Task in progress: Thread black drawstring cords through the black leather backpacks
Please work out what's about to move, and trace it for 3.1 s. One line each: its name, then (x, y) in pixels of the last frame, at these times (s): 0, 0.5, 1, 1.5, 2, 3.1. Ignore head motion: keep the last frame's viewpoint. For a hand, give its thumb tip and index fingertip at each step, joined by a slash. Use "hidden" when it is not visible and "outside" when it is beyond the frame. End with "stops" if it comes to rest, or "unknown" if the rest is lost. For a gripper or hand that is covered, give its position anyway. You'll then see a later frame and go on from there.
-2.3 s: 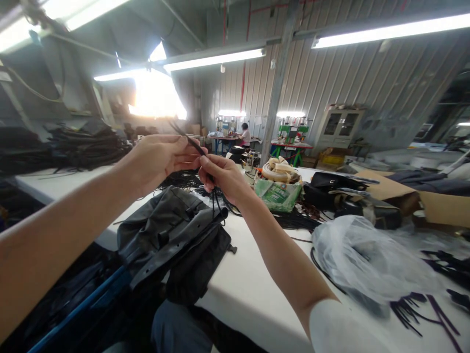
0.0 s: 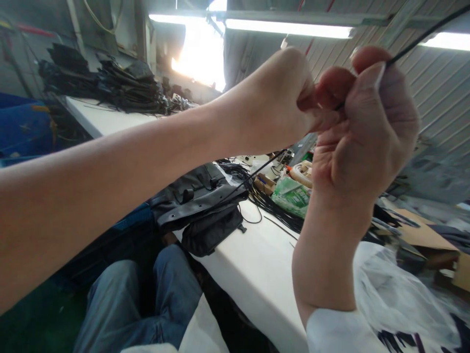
black leather backpack: (202, 204) (196, 199) (190, 196) stops
black drawstring cord: (275, 157) (242, 179) (174, 220) (169, 216) (165, 218) hidden
left hand: (320, 122)/(304, 136) (169, 216)/(160, 208) (166, 218)/(157, 229) (164, 218)/(162, 219) (164, 219)/(163, 216) unknown
right hand: (372, 66)/(349, 55) (237, 168)/(231, 167) (191, 219)/(180, 220) (189, 216)/(181, 218) (185, 219)/(178, 220) (186, 213)/(187, 220)

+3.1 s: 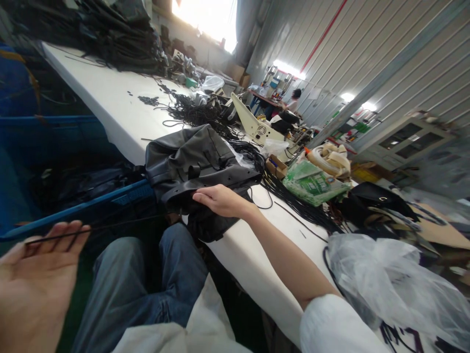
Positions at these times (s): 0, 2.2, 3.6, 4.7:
black drawstring cord: hidden (144, 199) (177, 202) (255, 190)
right hand: (194, 197)/(195, 204) (180, 208)/(179, 201) (185, 207)/(179, 207) (261, 183)/(259, 183)

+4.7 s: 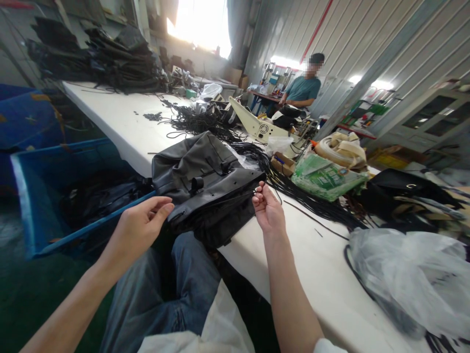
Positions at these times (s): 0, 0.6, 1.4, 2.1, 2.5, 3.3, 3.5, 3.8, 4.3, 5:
black leather backpack: (206, 184) (207, 180) (210, 179) (212, 177) (212, 176) (211, 176) (215, 178) (213, 183) (213, 194) (218, 183)
black drawstring cord: (257, 191) (248, 194) (214, 195) (212, 193) (212, 193) (213, 189) (209, 179) (216, 161) (265, 163) (260, 196)
left hand: (174, 205)/(173, 202) (213, 206)/(209, 201) (207, 196)/(204, 202) (208, 193)/(206, 197) (207, 193)/(205, 197) (214, 187)/(213, 185) (214, 171)/(210, 172) (221, 131)/(217, 134) (274, 153)/(271, 157) (250, 180)/(246, 176)
right hand: (262, 183)/(261, 183) (251, 190)/(249, 188) (218, 199)/(218, 204) (216, 197)/(215, 200) (216, 196)/(214, 198) (212, 193)/(210, 196) (221, 189)/(216, 192) (228, 193)/(222, 193) (224, 201)/(221, 199) (265, 201)/(264, 202)

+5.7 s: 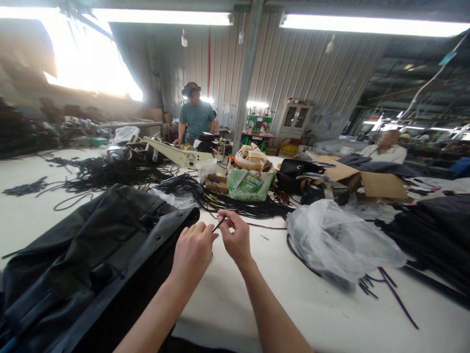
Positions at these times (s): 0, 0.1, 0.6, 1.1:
black drawstring cord: (218, 225) (217, 225) (225, 237) (185, 241)
left hand: (213, 234)/(213, 233) (211, 235)/(211, 237) (192, 262)/(198, 271) (177, 234)/(190, 241)
right hand: (221, 220)/(218, 215) (221, 220)/(217, 213) (247, 205)/(248, 204) (196, 260)/(184, 264)

